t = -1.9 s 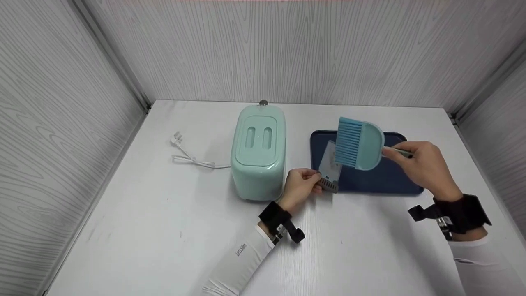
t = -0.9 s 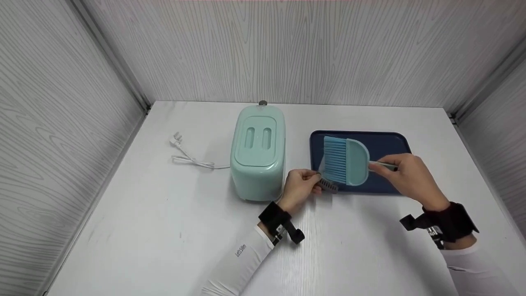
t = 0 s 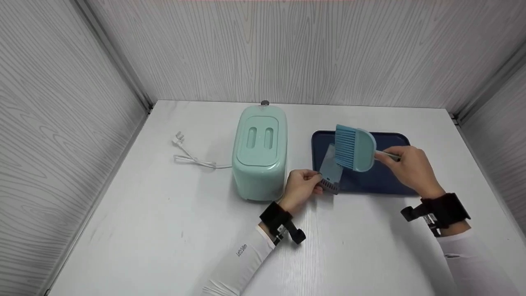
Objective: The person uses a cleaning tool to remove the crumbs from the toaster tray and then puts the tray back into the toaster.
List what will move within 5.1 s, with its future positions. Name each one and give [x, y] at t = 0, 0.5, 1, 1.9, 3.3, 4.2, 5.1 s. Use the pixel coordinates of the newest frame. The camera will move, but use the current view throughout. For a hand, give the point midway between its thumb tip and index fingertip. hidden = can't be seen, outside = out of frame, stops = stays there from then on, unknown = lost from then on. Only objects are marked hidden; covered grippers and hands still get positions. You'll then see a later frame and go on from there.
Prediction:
teal hand brush: [362, 150] [366, 144] [372, 145] [356, 162] [362, 156] [365, 148] [379, 141]
right hand: [372, 153] [377, 147] [386, 146] [370, 159] [375, 153] [376, 149] [390, 145]

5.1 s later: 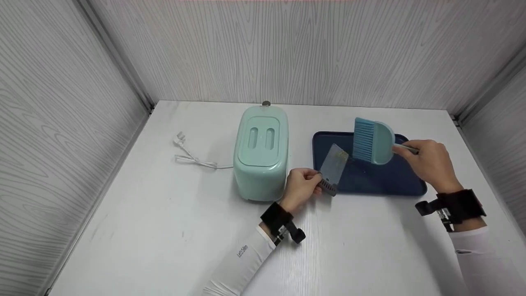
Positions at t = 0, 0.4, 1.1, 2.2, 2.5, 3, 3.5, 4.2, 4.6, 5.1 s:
teal hand brush: [380, 142] [378, 146] [360, 162] [363, 154] [364, 152] [368, 147] [376, 144] [368, 151] [357, 159] [351, 160]
gray toaster crumb tray: [333, 169] [333, 168] [329, 174] [332, 171] [333, 171] [333, 171] [334, 169] [332, 172] [329, 178] [331, 181]
right hand: [390, 146] [391, 150] [374, 161] [375, 155] [375, 152] [378, 148] [387, 146] [384, 151] [372, 156] [365, 157]

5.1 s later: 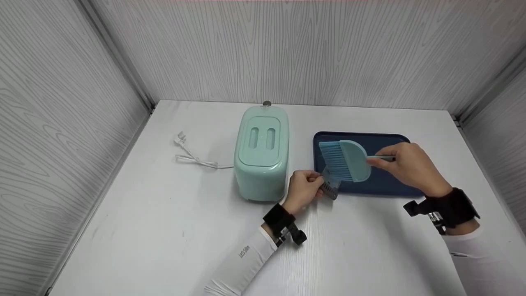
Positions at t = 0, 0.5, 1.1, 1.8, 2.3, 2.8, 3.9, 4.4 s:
teal hand brush: [352, 160] [354, 157] [358, 151] [364, 147] [369, 143] [372, 139] [346, 140] [348, 135]
gray toaster crumb tray: [331, 181] [332, 177] [334, 174] [334, 172] [332, 170] [331, 166] stops
right hand: [366, 157] [368, 155] [371, 150] [372, 147] [380, 144] [382, 141] [356, 140] [358, 137]

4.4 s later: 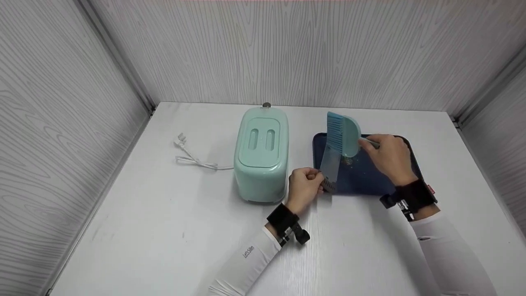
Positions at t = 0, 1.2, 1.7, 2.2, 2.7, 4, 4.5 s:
teal hand brush: [348, 136] [360, 142] [365, 147] [353, 160] [345, 164] [346, 155] [346, 150]
right hand: [357, 138] [369, 143] [377, 151] [367, 163] [359, 166] [356, 159] [356, 151]

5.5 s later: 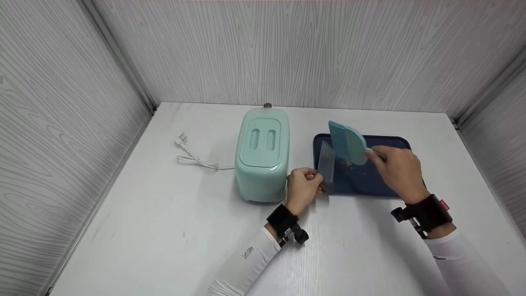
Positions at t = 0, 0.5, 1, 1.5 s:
teal hand brush: [352, 145] [345, 151] [339, 148] [339, 146]
right hand: [363, 148] [355, 153] stops

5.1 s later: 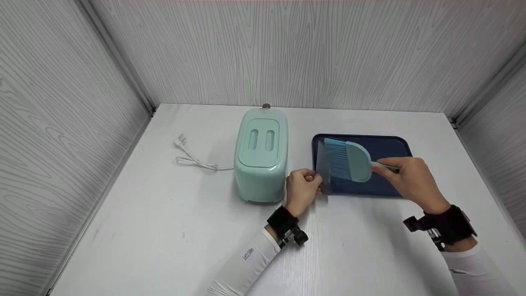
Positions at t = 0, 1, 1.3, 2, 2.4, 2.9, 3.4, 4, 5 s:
teal hand brush: [354, 161] [347, 167] [344, 165] [343, 156] [341, 153] [340, 149] [345, 146] [342, 151] [340, 147]
right hand: [369, 163] [361, 169] [359, 166] [354, 159] [352, 159] [352, 159] [358, 156] [355, 160] [353, 157]

